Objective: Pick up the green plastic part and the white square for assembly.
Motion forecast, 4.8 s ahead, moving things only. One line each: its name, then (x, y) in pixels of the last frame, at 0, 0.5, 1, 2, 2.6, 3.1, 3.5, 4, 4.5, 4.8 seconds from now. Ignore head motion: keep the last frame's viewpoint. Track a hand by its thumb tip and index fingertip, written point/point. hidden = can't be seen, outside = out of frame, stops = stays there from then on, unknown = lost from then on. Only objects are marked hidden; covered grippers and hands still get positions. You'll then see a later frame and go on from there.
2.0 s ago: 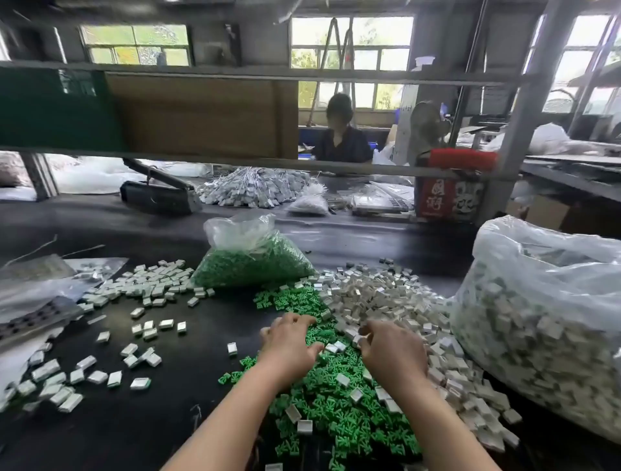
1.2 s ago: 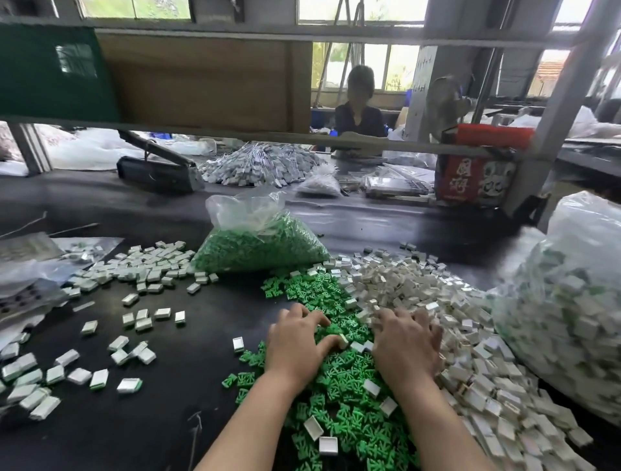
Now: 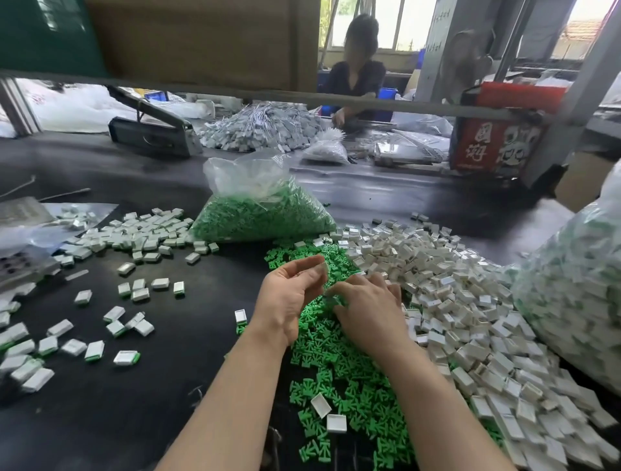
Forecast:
white square plastic housing: (319, 269) (326, 264) (331, 261) (332, 262) hidden hidden hidden hidden hidden hidden
small green plastic insert: hidden (338, 273) (344, 254) (340, 255) (336, 256) (339, 262) hidden hidden hidden hidden
left hand: (325, 268)/(323, 259) (331, 265)/(325, 257) (336, 263)/(336, 255) (338, 263)/(340, 253) (335, 262)/(335, 252) (333, 267)/(336, 257) (337, 268)/(335, 265) (336, 270)/(337, 266) (332, 275)/(337, 271) (333, 271)/(337, 265)
right hand: (328, 300)/(323, 284) (341, 271)/(339, 271) (351, 258)/(350, 256) (346, 257)/(344, 260) (342, 258)/(341, 261) (340, 267)/(336, 280) (347, 265)/(343, 286) (343, 268)/(344, 293) (339, 276)/(346, 298) (339, 273)/(345, 295)

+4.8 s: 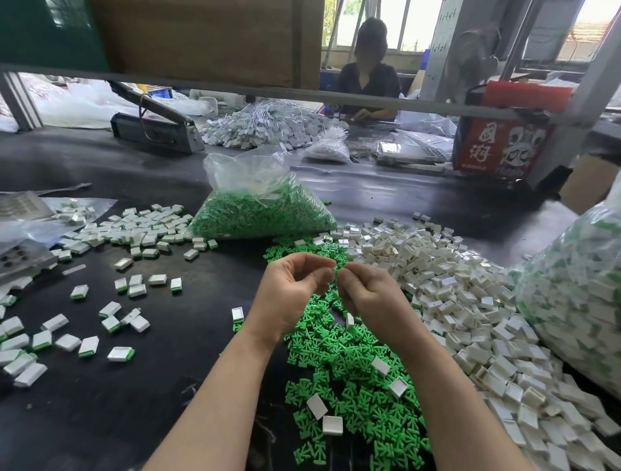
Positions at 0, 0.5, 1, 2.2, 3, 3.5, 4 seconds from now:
left hand: (332, 270)/(337, 264) (331, 273)/(331, 294) (333, 270)/(334, 293) (340, 271)/(345, 291) (339, 267)/(339, 293) (345, 273)/(347, 296) (346, 276)/(347, 298)
right hand: (339, 272)/(344, 295) (342, 276)/(348, 297) (341, 272)/(343, 295) (341, 278)/(343, 298) (348, 270)/(347, 296) (347, 277)/(347, 301) (347, 279)/(351, 307)

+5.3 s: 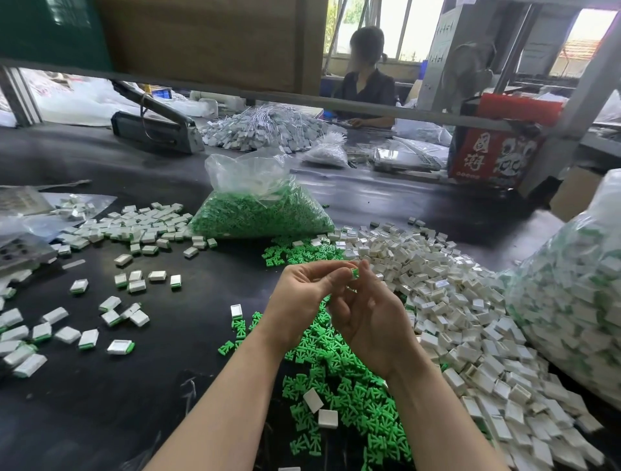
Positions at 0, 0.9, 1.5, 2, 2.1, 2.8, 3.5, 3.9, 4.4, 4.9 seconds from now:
left hand: (352, 275)/(361, 268) (347, 273)/(344, 297) (345, 270)/(348, 291) (335, 269)/(344, 272) (336, 270)/(343, 272) (347, 271)/(345, 293) (343, 271)/(349, 295) (344, 270)/(342, 297) (342, 275)/(342, 299) (340, 274)/(349, 299)
right hand: (358, 260)/(335, 276) (353, 268)/(349, 297) (353, 269)/(349, 297) (353, 271)/(351, 287) (353, 271)/(352, 289) (353, 274)/(354, 294) (350, 274)/(344, 293) (353, 273)/(356, 298) (348, 274)/(350, 301) (347, 273)/(346, 299)

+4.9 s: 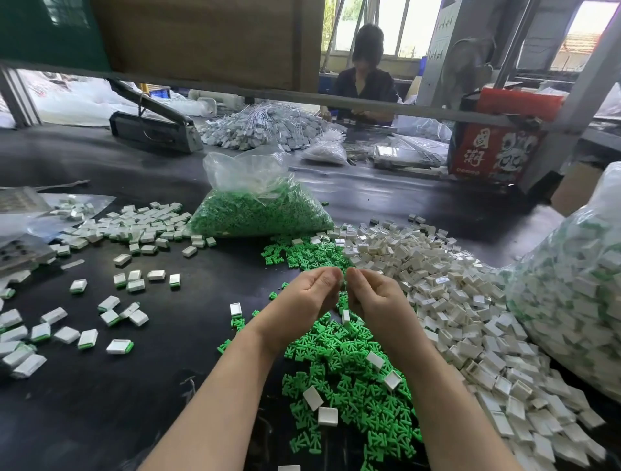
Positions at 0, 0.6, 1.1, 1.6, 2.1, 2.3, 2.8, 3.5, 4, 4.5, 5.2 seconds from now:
left hand: (339, 271)/(348, 296) (346, 277)/(357, 296) (358, 281)/(359, 308) (355, 281)/(360, 308) (342, 260)/(352, 283) (348, 264)/(363, 259) (349, 267)/(354, 268) (344, 281)/(367, 274) stops
right hand: (346, 270)/(345, 297) (349, 272)/(341, 294) (355, 278)/(342, 305) (355, 277)/(345, 306) (378, 252)/(352, 288) (374, 248)/(331, 281) (354, 262)/(332, 274) (343, 272)/(325, 273) (338, 274)/(326, 281) stops

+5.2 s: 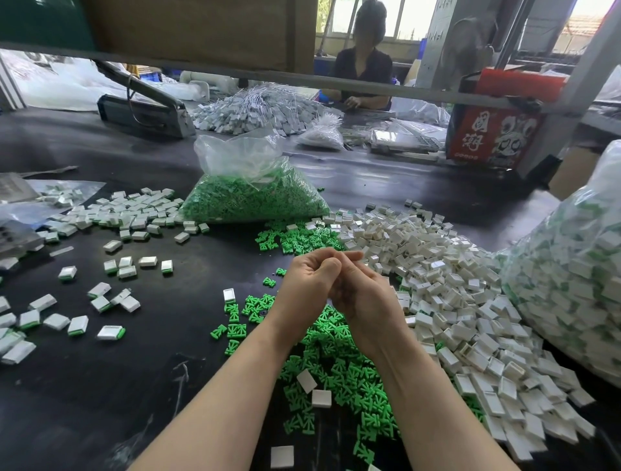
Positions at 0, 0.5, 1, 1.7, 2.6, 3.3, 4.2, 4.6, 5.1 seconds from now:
left hand: (336, 264)/(362, 260) (333, 257)/(352, 261) (334, 248)/(356, 257) (341, 255)/(355, 265) (346, 248)/(356, 262) (340, 259)/(359, 259) (337, 262)/(361, 259) (334, 262)/(357, 263) (335, 245)/(351, 256)
right hand: (332, 256)/(321, 268) (341, 244)/(317, 269) (349, 245)/(324, 267) (341, 246)/(325, 264) (347, 242)/(333, 261) (334, 252)/(315, 257) (327, 260)/(312, 261) (326, 253)/(309, 260) (347, 239)/(323, 256)

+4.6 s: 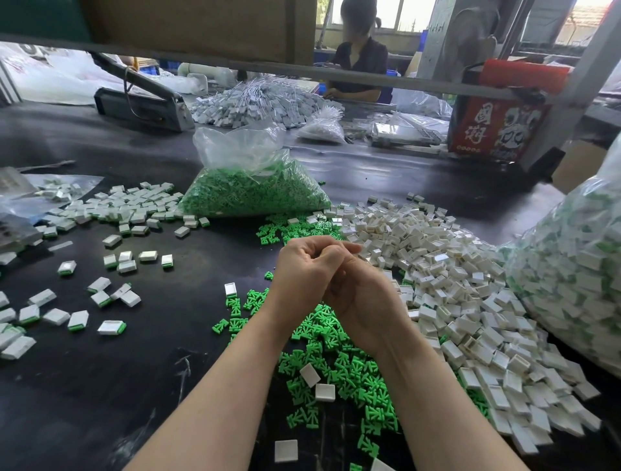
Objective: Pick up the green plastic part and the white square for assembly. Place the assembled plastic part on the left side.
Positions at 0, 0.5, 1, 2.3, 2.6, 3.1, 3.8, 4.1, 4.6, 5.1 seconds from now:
white square plastic housing: hidden (341, 243) (341, 236) hidden (306, 240) hidden hidden hidden (168, 275) (168, 275)
small green plastic insert: hidden (342, 236) (341, 231) hidden hidden hidden hidden hidden (175, 278) (175, 278)
left hand: (337, 255)/(361, 256) (339, 238)/(355, 248) (344, 240)/(358, 231) (325, 259)/(320, 262) (310, 239)/(300, 251) (154, 267)/(123, 270) (224, 285)/(227, 279) (166, 274)/(145, 261) (326, 264)/(328, 256) (350, 256)/(346, 248)
right hand: (330, 246)/(312, 254) (351, 232)/(326, 249) (342, 243)/(325, 249) (332, 255)/(324, 261) (341, 251)/(335, 251) (355, 270)/(352, 272) (335, 293)/(336, 293) (384, 276)/(380, 270) (386, 272)/(384, 274) (343, 271)/(340, 260)

